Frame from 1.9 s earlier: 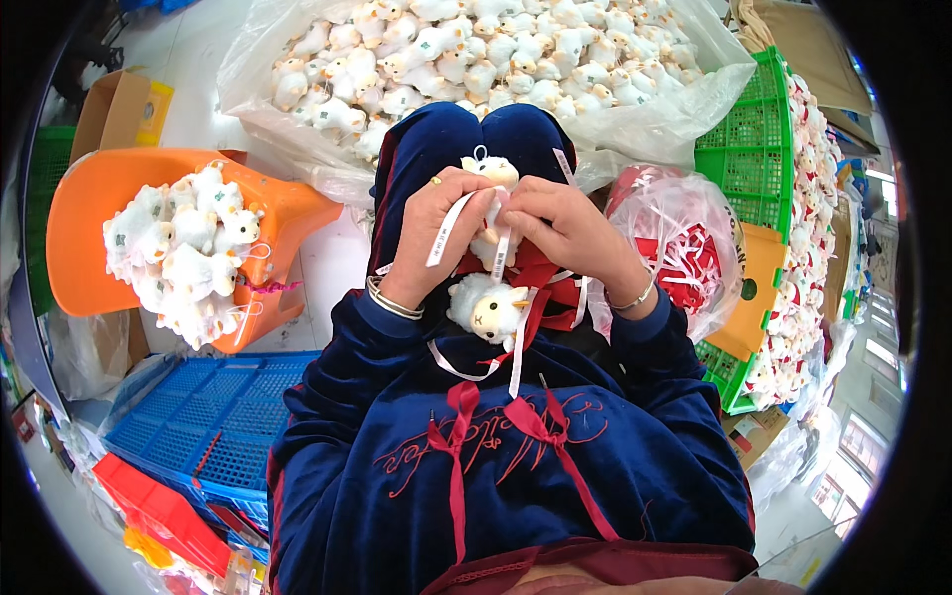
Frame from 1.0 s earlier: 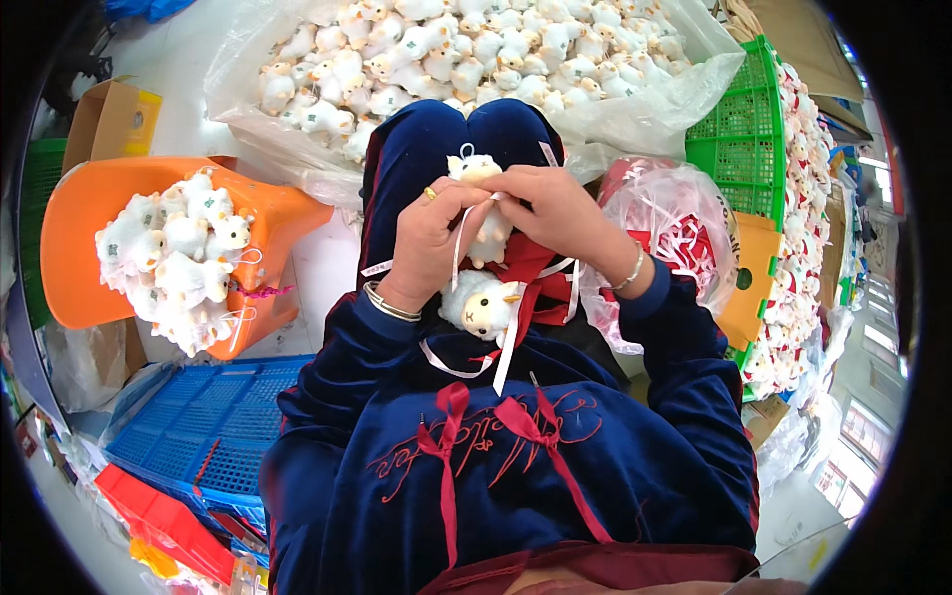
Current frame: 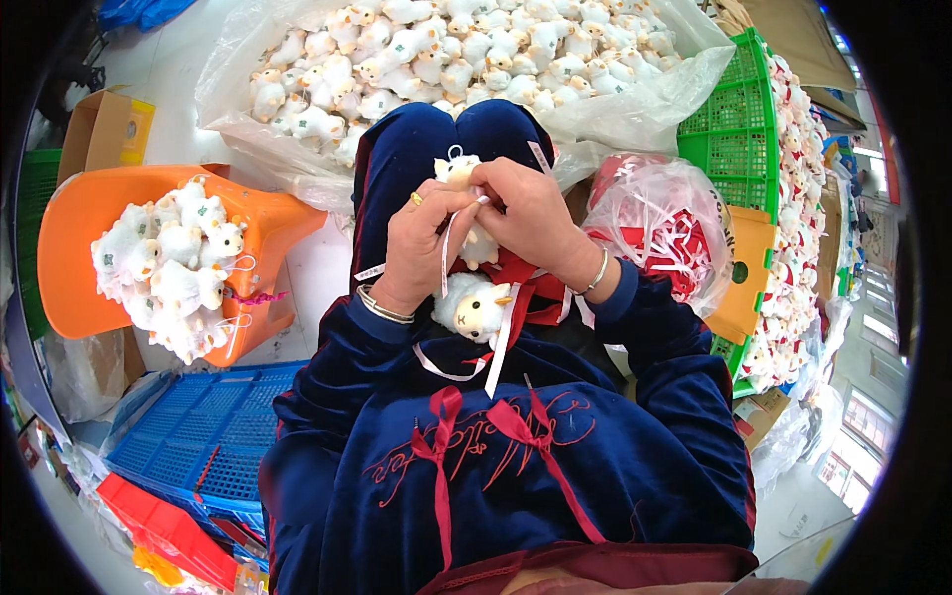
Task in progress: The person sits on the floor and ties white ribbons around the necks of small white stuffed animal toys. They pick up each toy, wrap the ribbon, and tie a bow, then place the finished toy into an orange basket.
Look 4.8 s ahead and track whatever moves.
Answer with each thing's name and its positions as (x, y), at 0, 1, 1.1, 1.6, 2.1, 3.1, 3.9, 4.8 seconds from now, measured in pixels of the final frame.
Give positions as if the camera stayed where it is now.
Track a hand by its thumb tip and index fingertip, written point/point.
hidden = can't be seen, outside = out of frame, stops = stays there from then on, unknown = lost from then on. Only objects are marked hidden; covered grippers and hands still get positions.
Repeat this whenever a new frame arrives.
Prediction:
left hand: (478, 211)/(475, 201) (471, 217)/(465, 211) (461, 224)/(455, 218) (464, 226)/(462, 215) (447, 223)/(462, 237) (471, 210)/(466, 206) (480, 207)/(481, 200) (479, 209)/(480, 201)
right hand: (475, 201)/(476, 190) (503, 179)/(518, 200) (505, 170)/(520, 189) (464, 220)/(478, 209) (466, 217)/(468, 206) (483, 200)/(487, 200) (497, 182)/(497, 190) (520, 183)/(497, 190)

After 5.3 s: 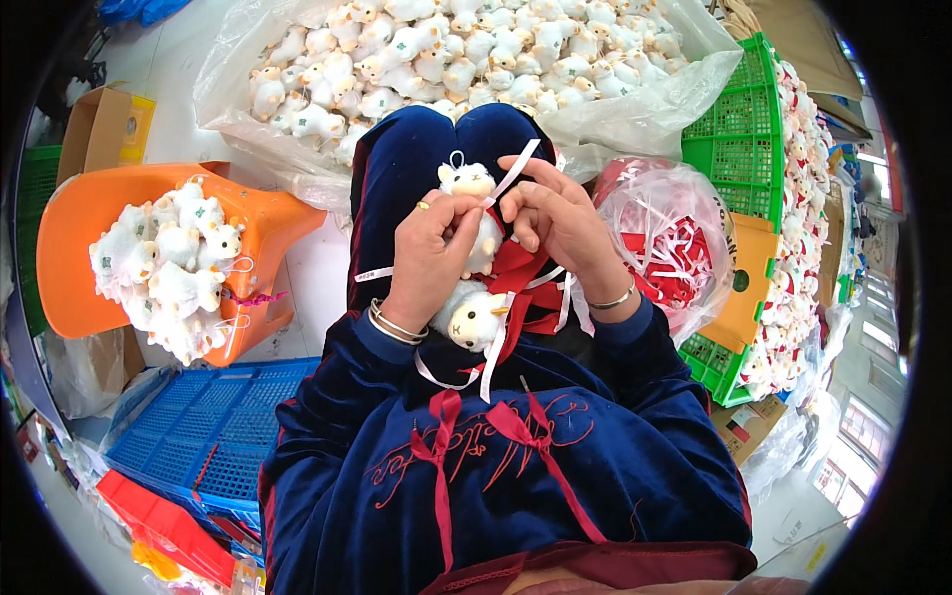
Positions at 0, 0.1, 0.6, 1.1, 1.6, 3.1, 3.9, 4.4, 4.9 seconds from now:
red cape with white ribbon ties: (489, 201) (490, 202) (493, 202) (488, 201) (492, 212) (478, 210) stops
right hand: (527, 182)/(503, 178) (527, 188)/(497, 181) (506, 205)/(498, 197) (489, 206)/(490, 199) (499, 196)/(496, 190) (485, 214)/(485, 203) (486, 226)/(488, 214) stops

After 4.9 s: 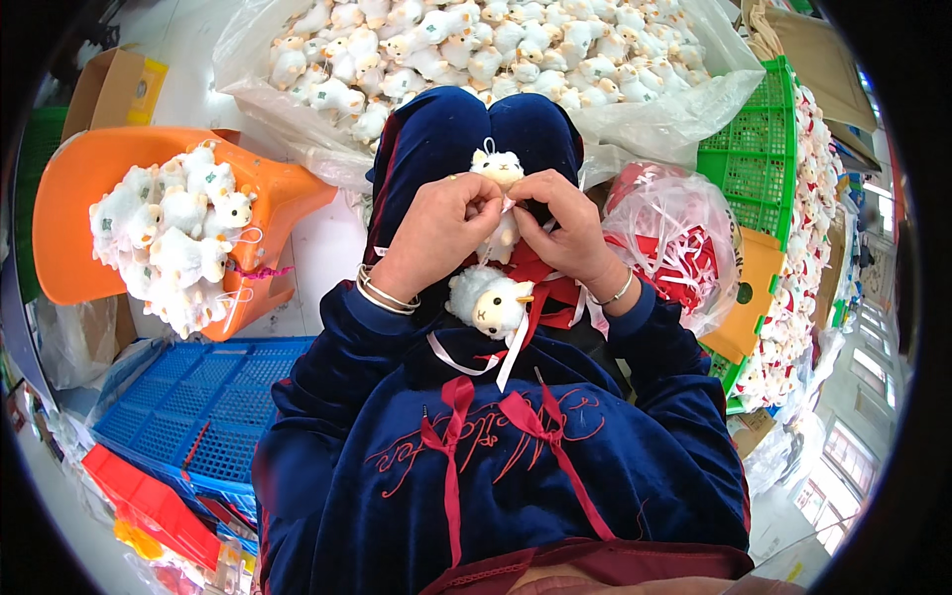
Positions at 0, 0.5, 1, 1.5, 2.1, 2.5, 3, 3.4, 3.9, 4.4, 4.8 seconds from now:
left hand: (497, 205)/(495, 199) (496, 205)/(495, 200) (499, 206)/(495, 202) (498, 207)/(494, 203) (478, 193)/(471, 206) (491, 195)/(473, 213) (487, 203)/(480, 201) (493, 208)/(484, 204) (495, 203)/(483, 209) (477, 204)/(473, 215) (476, 211)/(474, 216)
right hand: (516, 211)/(515, 197) (512, 214)/(511, 202) (511, 214)/(515, 202) (519, 212)/(517, 193) (558, 198)/(552, 187) (527, 199)/(525, 194) (523, 199)/(530, 198) (519, 200)/(520, 207) (514, 204)/(518, 215) (515, 203)/(522, 215) (519, 211)/(509, 202)

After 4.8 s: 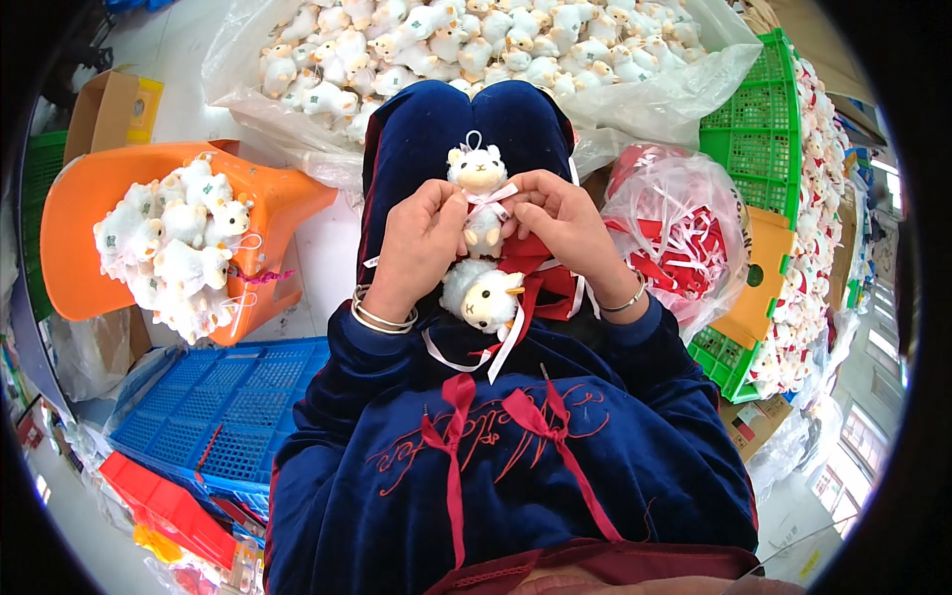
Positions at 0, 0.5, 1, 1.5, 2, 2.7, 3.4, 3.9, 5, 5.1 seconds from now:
white plush lamb toy: (480, 201) (479, 201) (480, 201) (481, 199) (481, 201) (481, 200) (487, 199) (615, 173) hidden hidden
red cape with white ribbon ties: (485, 199) (485, 199) (489, 198) (478, 201) (486, 201) (487, 197) (489, 195) (629, 169) hidden hidden
left hand: (465, 203)/(465, 209) (474, 219)/(462, 217) (482, 199)/(462, 205) (484, 202)/(460, 208) (473, 199)/(464, 205) (481, 197)/(455, 190) (487, 215)/(460, 185) (462, 210)/(469, 152) (477, 329)/(503, 276) (476, 330)/(497, 273)
right hand: (509, 201)/(499, 192) (504, 197)/(496, 197) (499, 194)/(501, 202) (497, 195)/(500, 202) (500, 192)/(510, 206) (503, 214)/(509, 224) (507, 208)/(513, 199) (662, 155)/(639, 135) (519, 251)/(522, 231) (517, 245)/(523, 231)

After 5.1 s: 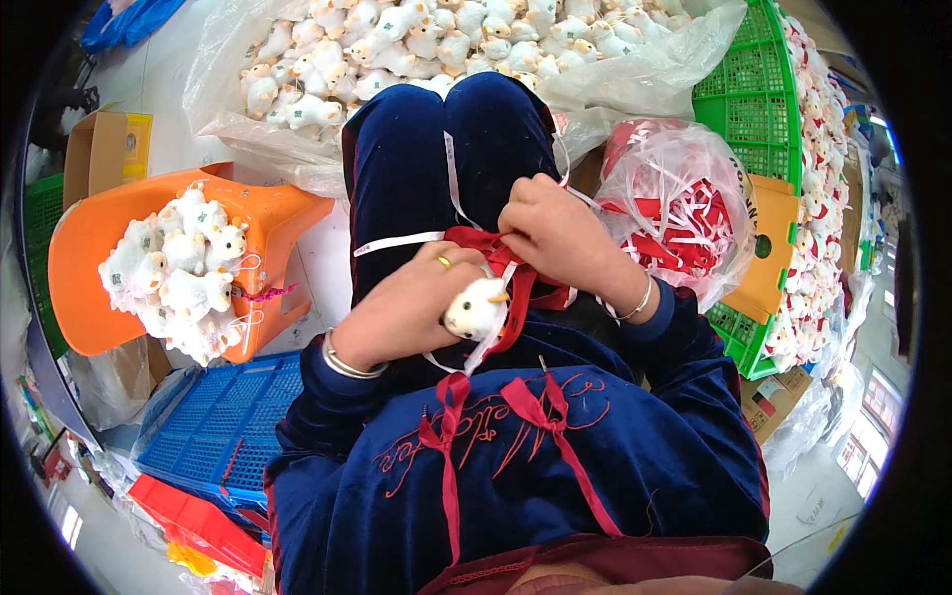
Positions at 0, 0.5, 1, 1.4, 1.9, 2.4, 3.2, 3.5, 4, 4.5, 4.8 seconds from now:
white plush lamb toy: (474, 305) (391, 233) (453, 299) (441, 215) (391, 242) (372, 274) (417, 273) (453, 273) (466, 198) (527, 228) (525, 234)
red cape with white ribbon ties: (491, 242) (517, 168) (539, 126) (707, 62) (660, 95) (471, 262) (461, 184) (451, 192) (410, 202) (453, 201) (455, 201)
red cape with white ribbon ties: hidden (401, 148) (396, 151) (451, 193) (451, 193) (451, 193) hidden hidden hidden hidden hidden
left hand: (472, 329)/(488, 271) (417, 281)/(385, 219) (447, 328)/(447, 264) (454, 230)/(429, 192) (405, 269)/(417, 210) (382, 305)/(404, 215) (423, 326)/(420, 230) (451, 321)/(464, 211) (454, 208)/(459, 145) (431, 196)/(433, 168) (469, 213)/(453, 208)
right hand: (508, 239)/(512, 224) (537, 163)/(526, 150) (576, 135)/(554, 122) (744, 116)/(722, 61) (666, 91)/(645, 101) (509, 316)/(507, 305) (466, 172)/(454, 164) (457, 206)/(438, 201) (475, 247)/(447, 180) (546, 273)/(483, 187) (536, 281)/(475, 192)

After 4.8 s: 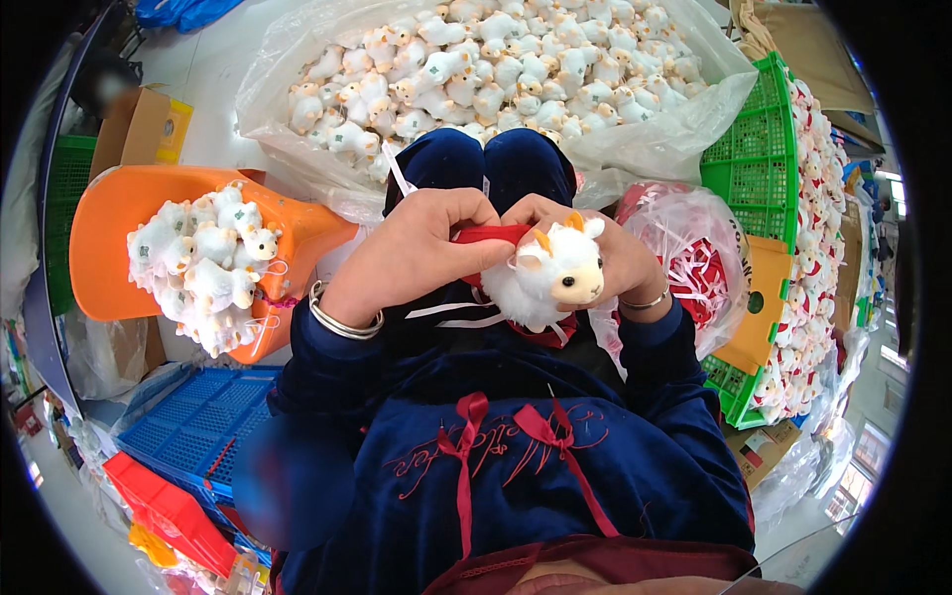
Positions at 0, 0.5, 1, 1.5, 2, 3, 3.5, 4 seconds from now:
white plush lamb toy: (547, 271) (555, 255) (515, 269) (502, 267) (487, 239) (499, 232) (486, 230) (494, 238)
red cape with white ribbon ties: (491, 237) (492, 270) (506, 233) (501, 238) (531, 229) (530, 229) (510, 231) (525, 240)
left hand: (501, 249)/(487, 243) (510, 278)/(508, 250) (509, 304)/(518, 248) (498, 301)/(511, 254) (489, 272)/(492, 233) (502, 243)/(493, 221) (488, 241)/(460, 244) (490, 250)/(460, 239)
right hand: (552, 312)/(509, 232) (545, 294)/(521, 226) (553, 301)/(525, 281) (542, 277)/(532, 268) (597, 163)/(581, 143) (534, 233)/(538, 233) (521, 229)/(528, 225) (558, 245)/(563, 244)

